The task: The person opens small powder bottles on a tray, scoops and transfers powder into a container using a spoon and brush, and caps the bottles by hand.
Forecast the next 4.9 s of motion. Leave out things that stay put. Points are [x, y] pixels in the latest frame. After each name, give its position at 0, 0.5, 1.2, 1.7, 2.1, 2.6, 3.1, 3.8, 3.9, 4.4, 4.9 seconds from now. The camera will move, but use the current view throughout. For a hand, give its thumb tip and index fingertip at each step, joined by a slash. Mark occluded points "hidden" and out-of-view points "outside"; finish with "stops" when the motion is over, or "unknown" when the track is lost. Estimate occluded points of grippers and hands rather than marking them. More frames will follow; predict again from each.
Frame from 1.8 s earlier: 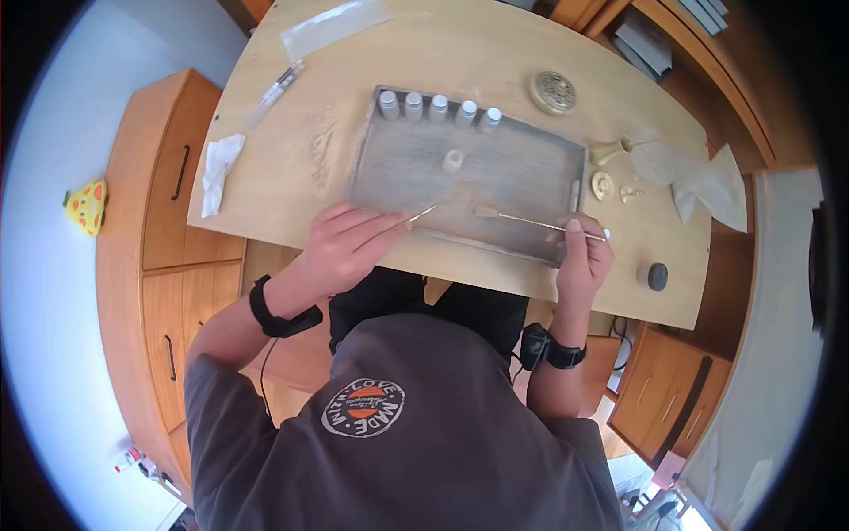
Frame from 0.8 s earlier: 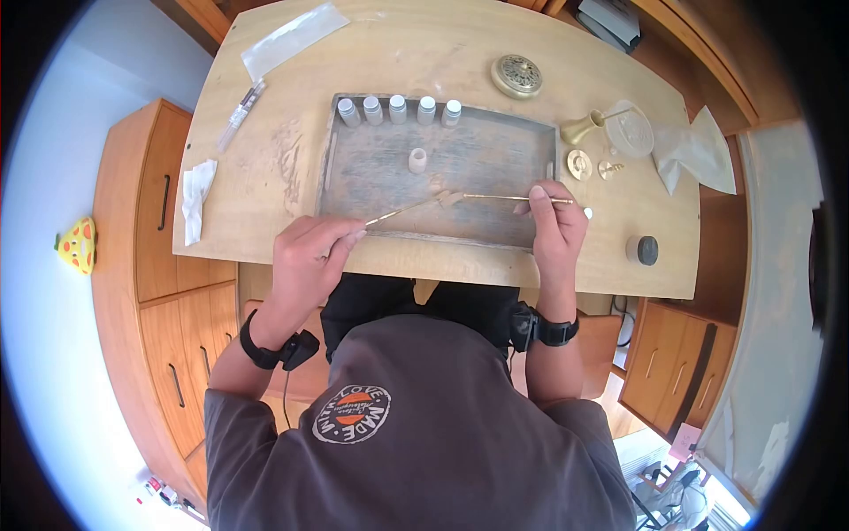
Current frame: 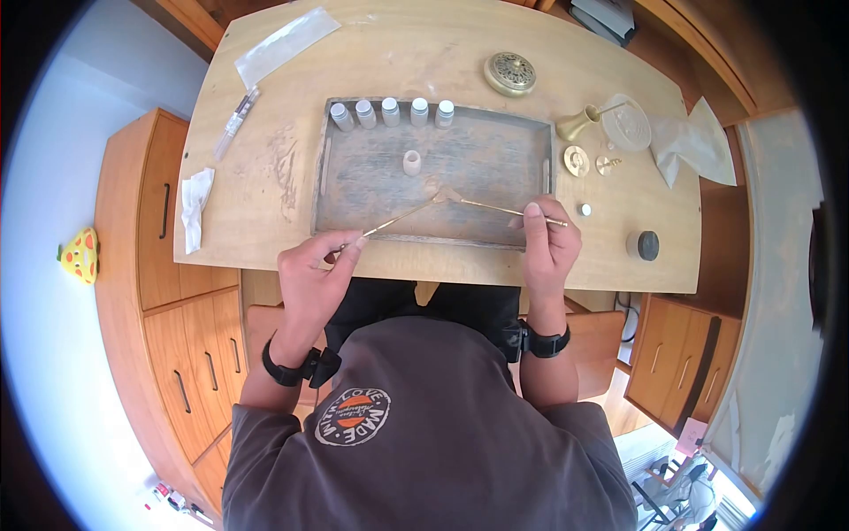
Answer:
long brass spoon: [385, 224] [373, 208] [356, 180] [366, 185] [367, 210] [377, 218] [394, 223] [378, 228] [382, 228] [388, 222] [367, 219]
brass-handled brush: [504, 210] [528, 189] [526, 193] [525, 194] [503, 198] [511, 215] [505, 202] [512, 206] [505, 211] [498, 214] [510, 236]
left hand: [356, 243]/[356, 234] [327, 232]/[326, 225] [310, 214]/[307, 205] [312, 223]/[317, 215] [327, 242]/[328, 234] [343, 244]/[346, 237] [359, 249]/[359, 241] [338, 252]/[335, 245] [345, 249]/[342, 242] [355, 243]/[351, 236] [332, 239]/[329, 231]
right hand: [530, 205]/[521, 211] [567, 190]/[552, 188] [558, 196]/[545, 198] [555, 196]/[542, 198] [513, 200]/[507, 198] [534, 214]/[528, 219] [527, 202]/[520, 206] [529, 210]/[527, 210] [523, 213]/[521, 214] [517, 220]/[515, 223] [522, 242]/[524, 242]

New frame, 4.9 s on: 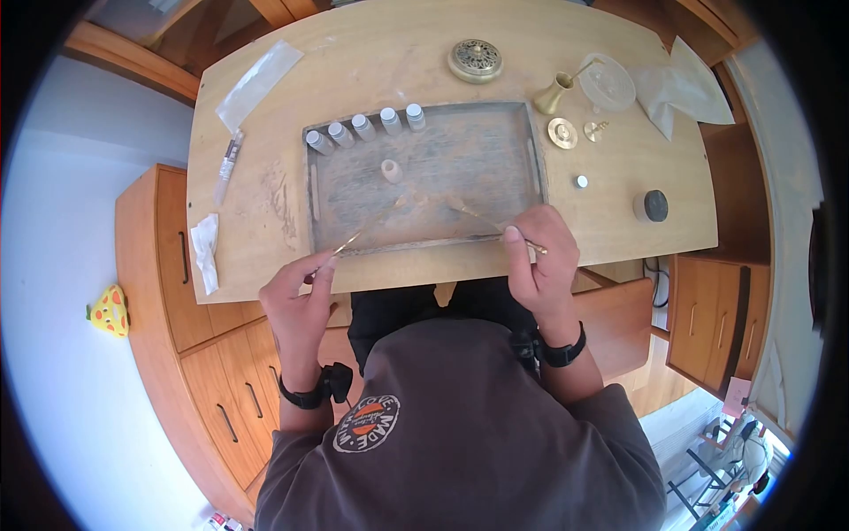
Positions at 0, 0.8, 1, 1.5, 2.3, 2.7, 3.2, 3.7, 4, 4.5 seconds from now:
long brass spoon: [358, 235] [370, 239] [369, 240] [366, 239] [335, 215] [336, 201] [337, 200] [344, 232] [357, 232] [368, 230]
brass-handled brush: [495, 226] [466, 225] [473, 212] [463, 221] [505, 170] [505, 174] [504, 174] [494, 190] [471, 215] [468, 214]
left hand: [329, 260]/[325, 253] [347, 263]/[342, 254] [345, 264]/[338, 255] [341, 264]/[337, 256] [292, 258]/[287, 250] [296, 243]/[289, 233] [299, 243]/[292, 233] [310, 259]/[307, 252] [329, 259]/[324, 252] [338, 256]/[336, 250]
right hand: [509, 229]/[511, 230] [478, 233]/[479, 232] [489, 222]/[489, 220] [473, 229]/[476, 227] [532, 173]/[522, 175] [530, 177]/[520, 179] [527, 178]/[518, 181] [512, 189]/[509, 194] [485, 216]/[485, 220] [485, 214]/[484, 220]

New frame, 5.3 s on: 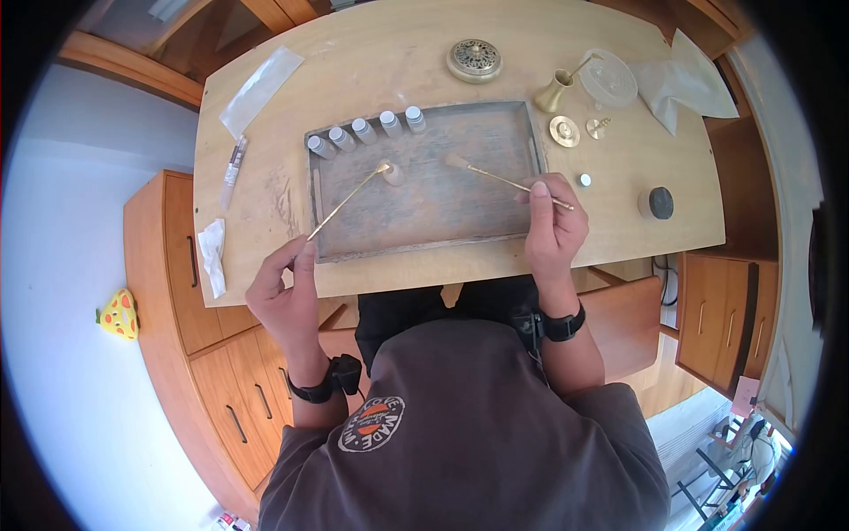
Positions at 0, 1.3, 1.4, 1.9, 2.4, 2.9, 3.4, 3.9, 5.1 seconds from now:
long brass spoon: [342, 204] [304, 202] [295, 212] [316, 235] [334, 234] stops
brass-handled brush: [511, 182] [511, 182] [517, 183] [512, 191] [520, 197] stops
small glass powder bottle: [393, 175] [393, 175] [393, 175] [393, 175] [393, 175] [393, 175] [392, 173] [457, 192] [438, 195]
small silver bottle cap: [585, 179] [585, 179] [585, 179] [585, 179] [585, 179] [585, 179] [604, 181] [456, 199] [452, 186]
left hand: [306, 248]/[299, 240] [273, 259]/[267, 250] [272, 261]/[266, 253] [300, 270]/[294, 266] [315, 270]/[307, 260] [307, 269]/[276, 253] [403, 190]/[383, 163] [435, 210]/[432, 203] [442, 207]/[437, 184]
right hand: [536, 185]/[528, 189] [537, 186]/[529, 192] [540, 189]/[532, 194] [539, 223]/[535, 215] [574, 213]/[571, 202] [590, 189]/[603, 165] [597, 187]/[600, 174] [457, 208]/[450, 187] [463, 191]/[455, 173]

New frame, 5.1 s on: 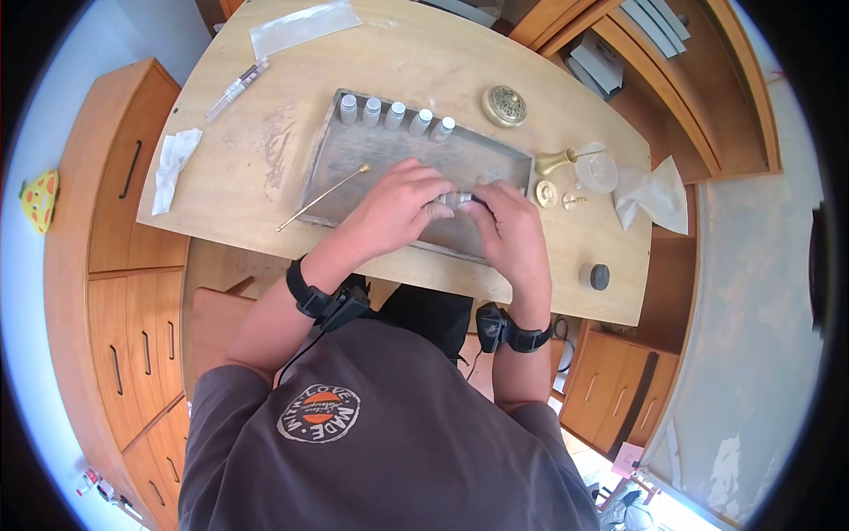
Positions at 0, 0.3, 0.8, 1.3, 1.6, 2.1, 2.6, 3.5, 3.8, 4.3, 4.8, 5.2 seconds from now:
long brass spoon: [324, 196] [324, 196] [324, 196] [324, 196] [324, 196] [324, 196] [324, 196] [450, 240] [483, 217] stops
small glass powder bottle: [444, 202] [448, 200] [446, 197] [466, 157] [466, 138] stops
small silver bottle cap: [464, 199] [470, 199] [461, 198] [481, 155] [476, 131] stops
small glass powder bottle: [348, 110] [348, 110] [348, 110] [348, 110] [348, 110] [348, 110] [348, 110] [348, 110] [348, 110] [348, 110] [349, 113] [345, 134]
small silver bottle cap: [349, 101] [349, 101] [349, 101] [349, 101] [349, 101] [349, 101] [349, 101] [349, 101] [349, 101] [349, 101] [351, 107] [350, 130]
left hand: [447, 213]/[451, 192] [446, 212]/[451, 189] [442, 209]/[448, 185] [438, 192]/[439, 164] [429, 192]/[433, 171] [428, 193]/[435, 180] [412, 188]/[417, 175] [457, 200]/[462, 164] [487, 204]/[486, 163] [374, 176]/[369, 147] [351, 125]/[355, 105] [358, 144]/[351, 127]
right hand: [472, 207]/[471, 190] [468, 191]/[477, 191] [461, 200]/[471, 195] [476, 163]/[486, 157] [472, 136]/[479, 136] [470, 136]/[479, 137] [480, 162]/[492, 153] [537, 250]/[539, 245] [549, 262]/[549, 257] [576, 253]/[572, 249] [562, 253]/[558, 249] [559, 251]/[556, 248]

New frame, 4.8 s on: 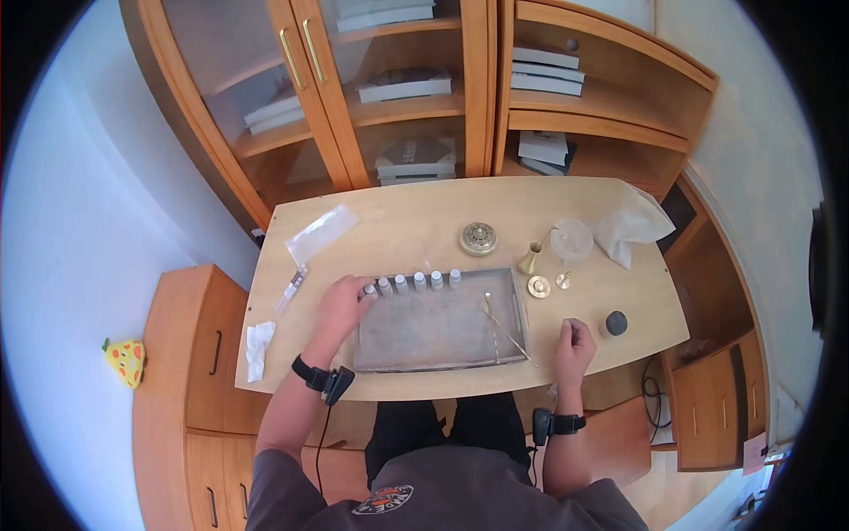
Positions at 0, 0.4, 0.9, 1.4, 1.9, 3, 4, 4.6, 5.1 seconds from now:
small glass powder bottle: [370, 292] [368, 308] [399, 328] [399, 330] [396, 329] [564, 424] [552, 413] [425, 340] [411, 332]
small silver bottle cap: [369, 288] [370, 304] [402, 323] [401, 325] [399, 324] [577, 421] [565, 409] [431, 338] [414, 327]
left hand: [373, 300]/[370, 286] [377, 311]/[369, 302] [408, 335]/[400, 323] [406, 336]/[398, 324] [405, 336]/[398, 324] [574, 433]/[580, 413] [561, 422]/[567, 400] [444, 349]/[436, 333] [411, 341]/[406, 325]
right hand: [566, 324]/[564, 323] [563, 324]/[562, 323] [563, 326]/[561, 326] [567, 324]/[563, 329] [610, 329]/[591, 306] [397, 416]/[381, 423] [390, 408]/[366, 413] [446, 427]/[437, 421] [420, 335]/[428, 323]

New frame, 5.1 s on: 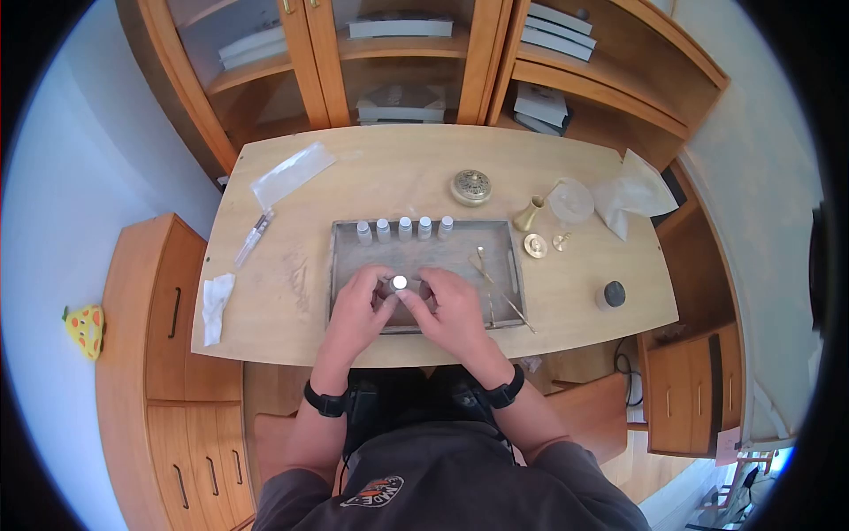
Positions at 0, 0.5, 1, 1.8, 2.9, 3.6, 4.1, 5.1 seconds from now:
small glass powder bottle: [395, 287] [393, 287] [397, 284] [392, 278] [413, 281] [423, 280] [411, 283] [413, 280]
small silver bottle cap: [399, 281] [406, 285] [411, 280] [496, 269] [561, 290] [562, 290] [561, 291] [579, 293]
left hand: [396, 298]/[391, 279] [395, 298]/[396, 276] [392, 294]/[399, 274] [388, 286]/[391, 272] [428, 290]/[421, 271] [433, 284]/[427, 269] [423, 290]/[414, 281] [426, 287]/[416, 273]
right hand: [409, 290]/[418, 277] [405, 288]/[416, 284] [411, 289]/[413, 270] [493, 277]/[496, 260] [554, 291]/[559, 285] [557, 291]/[561, 285] [556, 291]/[560, 287] [571, 294]/[576, 289]

